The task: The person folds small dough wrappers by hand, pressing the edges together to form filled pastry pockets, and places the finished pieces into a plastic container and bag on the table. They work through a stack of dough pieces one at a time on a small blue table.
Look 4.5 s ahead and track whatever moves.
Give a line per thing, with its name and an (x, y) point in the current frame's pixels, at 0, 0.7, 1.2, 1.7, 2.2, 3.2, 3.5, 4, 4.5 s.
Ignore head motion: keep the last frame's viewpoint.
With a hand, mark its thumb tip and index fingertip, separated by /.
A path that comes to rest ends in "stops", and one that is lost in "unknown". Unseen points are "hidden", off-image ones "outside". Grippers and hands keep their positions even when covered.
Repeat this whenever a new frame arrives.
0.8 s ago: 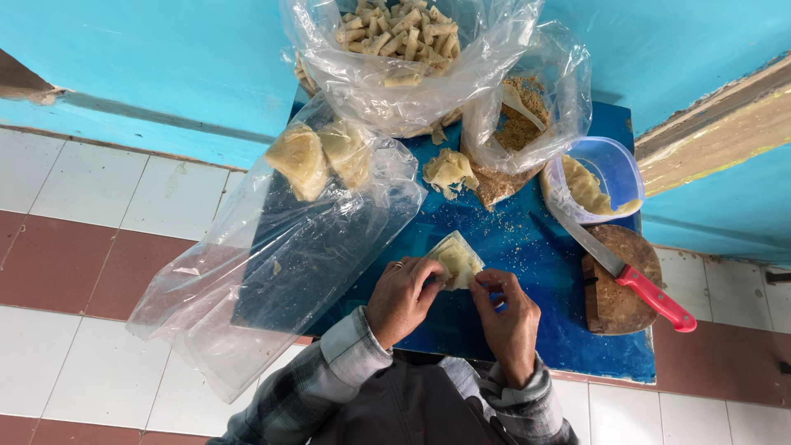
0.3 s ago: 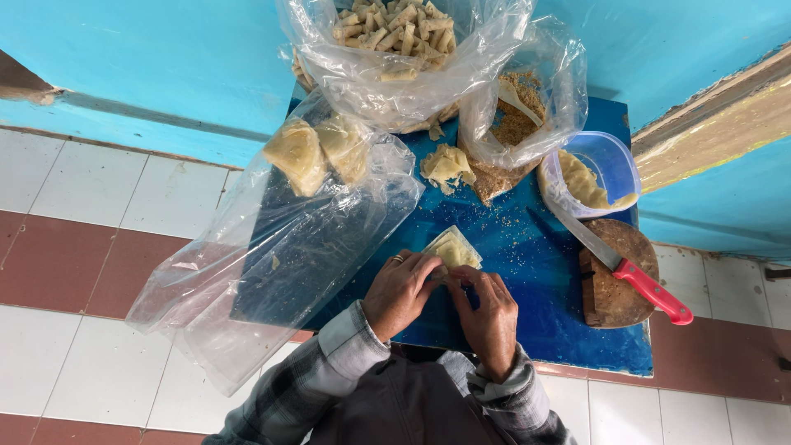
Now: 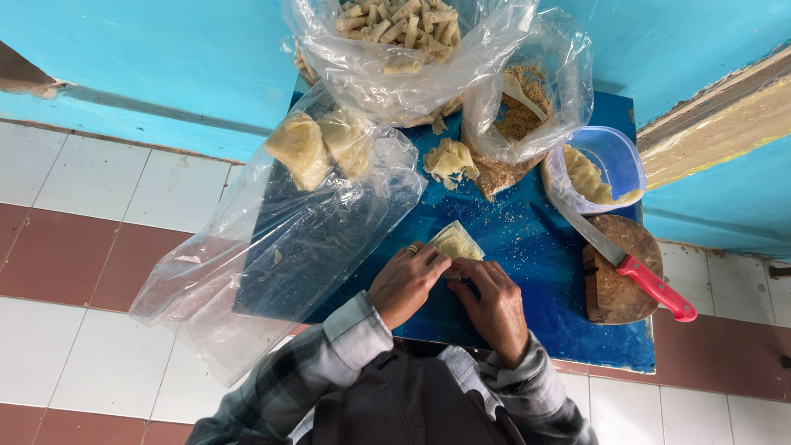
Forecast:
left hand: (428, 276)/(444, 262) (442, 260)/(443, 253) (442, 245)/(438, 238) (439, 246)/(440, 247) (447, 251)/(447, 247) (449, 234)/(447, 227) (433, 246)/(421, 239) (440, 249)/(432, 247) (431, 262)/(428, 246)
right hand: (450, 285)/(455, 261) (452, 259)/(459, 246) (460, 265)/(456, 253) (462, 258)/(460, 248) (465, 243)/(468, 231) (454, 244)/(464, 220) (533, 166)/(533, 155) (501, 241)/(502, 231) (598, 166)/(597, 166)

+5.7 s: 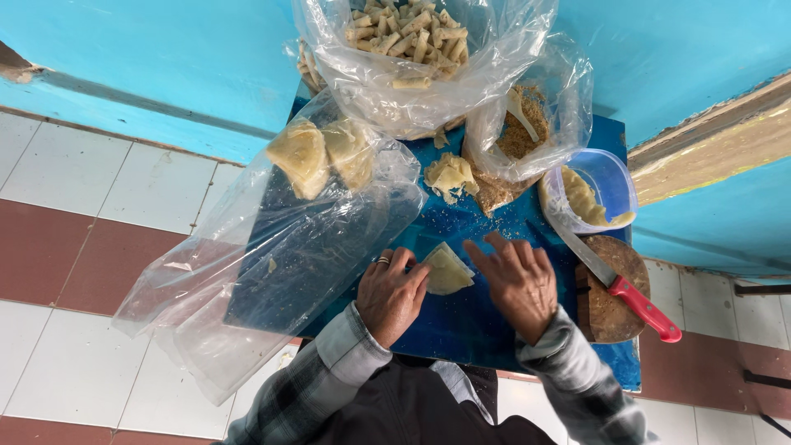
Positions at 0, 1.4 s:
left hand: (426, 281)/(426, 269) (422, 265)/(418, 264)
right hand: (490, 264)/(469, 241) (533, 104)/(534, 107)

